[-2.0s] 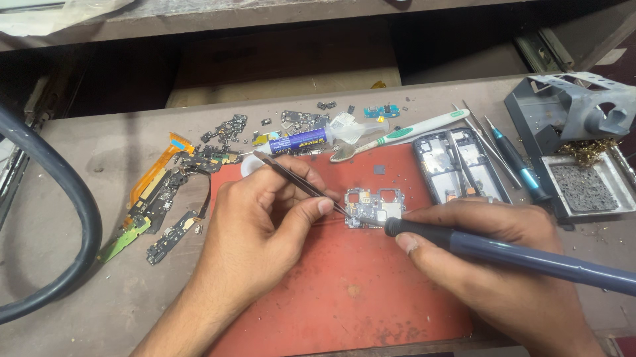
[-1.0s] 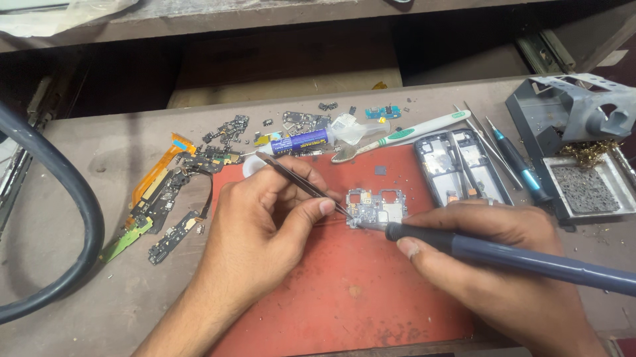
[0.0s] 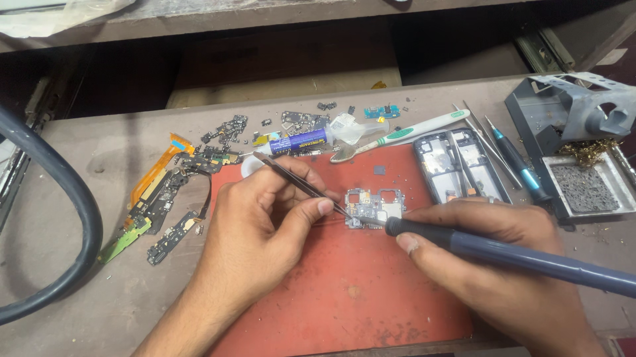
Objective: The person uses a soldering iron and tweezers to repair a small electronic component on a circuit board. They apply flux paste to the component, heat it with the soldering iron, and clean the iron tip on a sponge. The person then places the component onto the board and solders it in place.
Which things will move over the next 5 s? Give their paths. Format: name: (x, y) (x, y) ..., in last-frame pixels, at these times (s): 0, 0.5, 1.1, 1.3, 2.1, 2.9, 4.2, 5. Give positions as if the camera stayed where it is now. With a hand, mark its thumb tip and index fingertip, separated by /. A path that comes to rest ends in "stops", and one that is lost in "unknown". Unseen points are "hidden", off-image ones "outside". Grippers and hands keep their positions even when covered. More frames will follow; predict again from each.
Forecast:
blue-handled soldering iron: (495, 253) (496, 253) (498, 254) (497, 254) (498, 254) (550, 224) outside outside
metal tweezers: (299, 182) (299, 182) (298, 183) (299, 183) (297, 183) (296, 175) outside outside
left hand: (320, 203)/(318, 189) (321, 202)/(317, 187) (321, 202)/(320, 192) (320, 203)/(318, 191) (319, 204)/(317, 192) (315, 194)/(312, 177) outside/(628, 66) (608, 96)/(599, 76)
right hand: (413, 244)/(415, 222) (412, 246)/(412, 227) (413, 246)/(413, 227) (415, 246)/(414, 227) (415, 247)/(415, 230) (508, 204)/(473, 208) outside outside

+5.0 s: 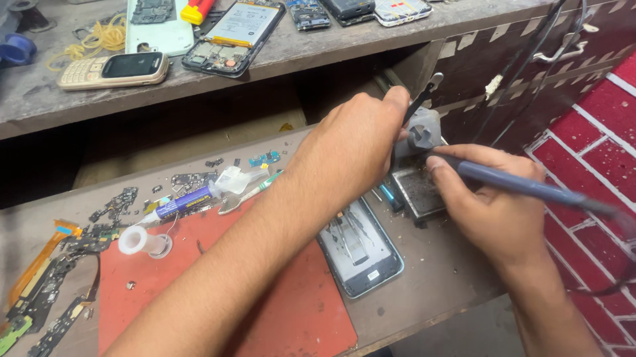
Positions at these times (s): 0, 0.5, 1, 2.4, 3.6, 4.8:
blue-handled soldering iron: (512, 182) (514, 185) (543, 179) (460, 152) stops
metal tweezers: (415, 106) (413, 105) (398, 104) (314, 167) (337, 208) (355, 217)
phone motherboard: (284, 246) (284, 246) (284, 246) hidden (236, 233) hidden
left hand: (398, 129)/(386, 116) (392, 129)/(387, 115) (402, 125)/(382, 112) (322, 200)/(323, 173) (201, 266)/(190, 222) (248, 218)/(252, 201)
right hand: (436, 160)/(437, 149) (439, 170)/(436, 164) (496, 157)/(489, 154) (338, 227)/(350, 188) (294, 238)/(296, 218) (303, 238)/(310, 215)

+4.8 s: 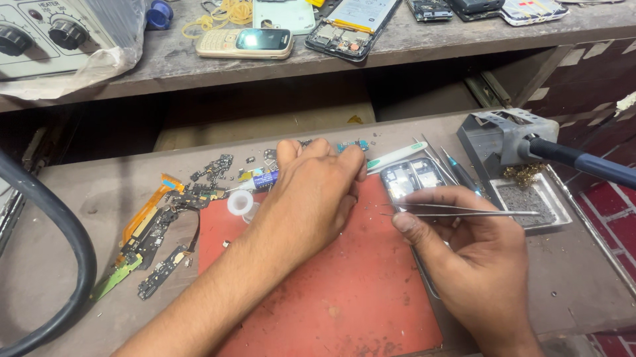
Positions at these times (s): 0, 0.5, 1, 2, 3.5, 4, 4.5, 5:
metal tweezers: (462, 210) (463, 211) (462, 211) (486, 204) (469, 211) (460, 212) stops
flux paste syringe: (268, 178) (268, 178) (268, 178) (268, 178) (298, 180) (306, 188) stops
left hand: (345, 195)/(354, 179) (328, 234)/(334, 223) (342, 246)/(342, 229) (288, 159)/(285, 142) (300, 173)/(242, 68) (302, 183)/(246, 106) (303, 184)/(252, 109) (304, 184)/(257, 108)
right hand: (401, 222)/(409, 201) (401, 221)/(409, 201) (401, 222)/(409, 203) (428, 208)/(430, 188) (412, 215)/(415, 197) (405, 220)/(410, 200) stops

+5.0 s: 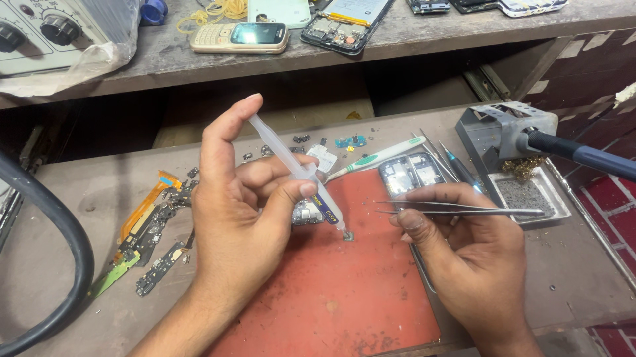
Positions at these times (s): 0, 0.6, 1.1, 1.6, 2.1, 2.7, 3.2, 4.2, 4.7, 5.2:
metal tweezers: (459, 208) (460, 210) (450, 212) (406, 236) (405, 235) (441, 232) (442, 227) (451, 211) (421, 231) (412, 238)
flux paste syringe: (309, 184) (310, 185) (309, 184) (307, 183) (298, 175) (348, 131) (341, 149) (308, 168) stops
left hand: (302, 180)/(253, 102) (304, 181)/(257, 103) (304, 181)/(254, 103) (301, 180)/(249, 101) (294, 176)/(236, 99) (316, 150)/(348, 104) (304, 166)/(323, 155) (327, 218)/(340, 209) (333, 243)/(338, 235) (332, 242)/(342, 230)
right hand: (404, 216)/(408, 199) (405, 218)/(409, 200) (399, 222)/(399, 211) (371, 244)/(370, 228) (372, 243)/(369, 230) (391, 236)/(395, 209) (392, 232)/(396, 207) (410, 219)/(415, 203) (398, 244)/(396, 229) (388, 247)/(390, 238)

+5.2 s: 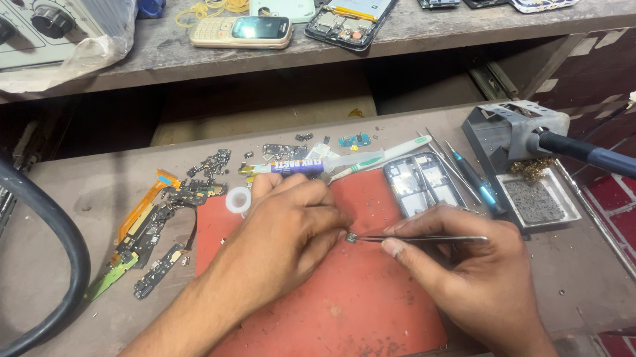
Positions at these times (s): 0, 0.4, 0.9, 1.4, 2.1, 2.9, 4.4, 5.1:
left hand: (336, 241)/(347, 229) (320, 254)/(336, 240) (313, 258)/(338, 240) (313, 259)/(337, 239) (313, 256)/(343, 240) stops

